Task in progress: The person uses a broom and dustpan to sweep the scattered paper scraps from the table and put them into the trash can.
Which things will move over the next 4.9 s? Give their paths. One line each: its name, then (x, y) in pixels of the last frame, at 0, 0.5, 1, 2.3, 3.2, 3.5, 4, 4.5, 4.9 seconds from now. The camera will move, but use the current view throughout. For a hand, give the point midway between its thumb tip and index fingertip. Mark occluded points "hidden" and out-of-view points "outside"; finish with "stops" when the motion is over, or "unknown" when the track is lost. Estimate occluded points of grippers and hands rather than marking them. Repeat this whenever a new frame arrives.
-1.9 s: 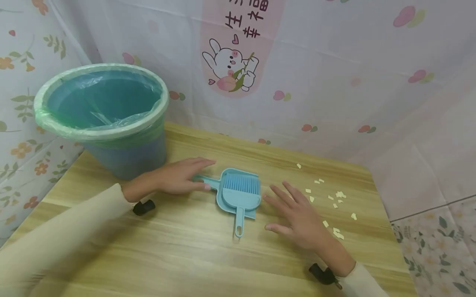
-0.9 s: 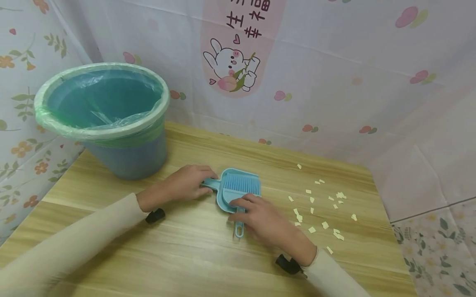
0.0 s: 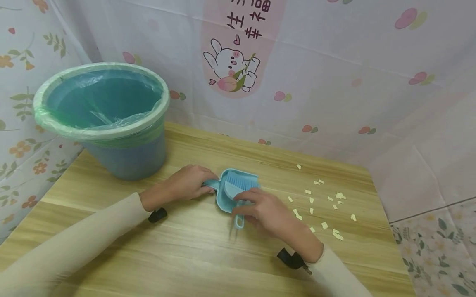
small light blue hand broom: (239, 192) (254, 183) (267, 188) (282, 204) stops
right hand: (241, 216) (258, 192) (278, 184) (296, 202) (297, 203) (297, 202) (297, 201) stops

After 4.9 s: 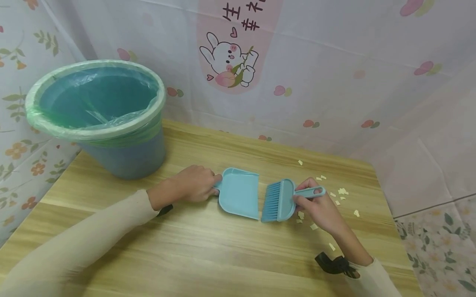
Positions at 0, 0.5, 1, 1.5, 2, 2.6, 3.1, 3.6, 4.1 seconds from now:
small light blue hand broom: (284, 200) (285, 199) (283, 199) (283, 199) (310, 192) (315, 195) (309, 199) (301, 191) (304, 188)
cluster of yellow paper scraps: hidden hidden hidden hidden hidden (298, 212) (299, 212) (291, 202) (287, 200)
right hand: (298, 195) (298, 194) (296, 194) (297, 191) (323, 184) (326, 188) (316, 192) (306, 184) (310, 181)

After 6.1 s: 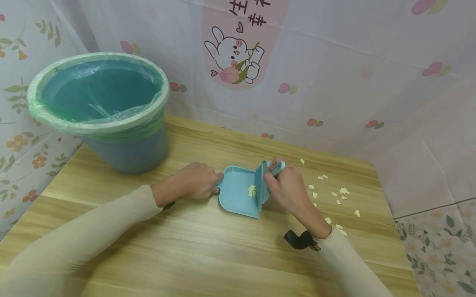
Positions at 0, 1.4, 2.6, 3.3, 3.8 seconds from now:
light blue dustpan: (239, 191) (240, 192) (238, 184) (238, 168) (225, 143)
small light blue hand broom: (263, 182) (273, 190) stops
cluster of yellow paper scraps: (252, 191) (246, 189) (244, 181) (247, 166) (236, 141)
left hand: (218, 188) (218, 188) (214, 181) (210, 165) (191, 144)
right hand: (274, 174) (285, 183) stops

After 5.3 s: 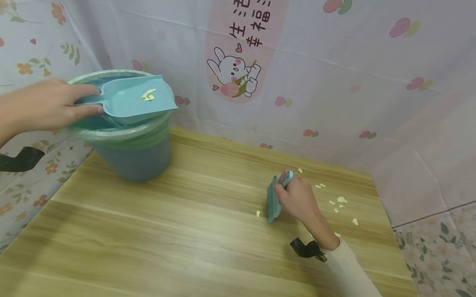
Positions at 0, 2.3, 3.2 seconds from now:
light blue dustpan: (136, 97) hidden (145, 86)

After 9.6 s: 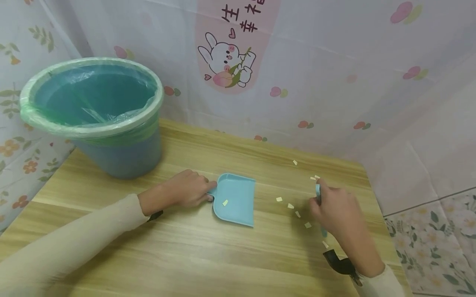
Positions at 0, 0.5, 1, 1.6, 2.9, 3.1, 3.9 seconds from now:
small light blue hand broom: (321, 206) (302, 211) (290, 191) (280, 198) (269, 202) (259, 195) (270, 198)
cluster of yellow paper scraps: (290, 206) (290, 206) (280, 201) (281, 206) (258, 202) (254, 201) (220, 197)
right hand: (322, 198) (308, 194) (298, 184) (294, 204) (269, 192) (265, 187) (272, 189)

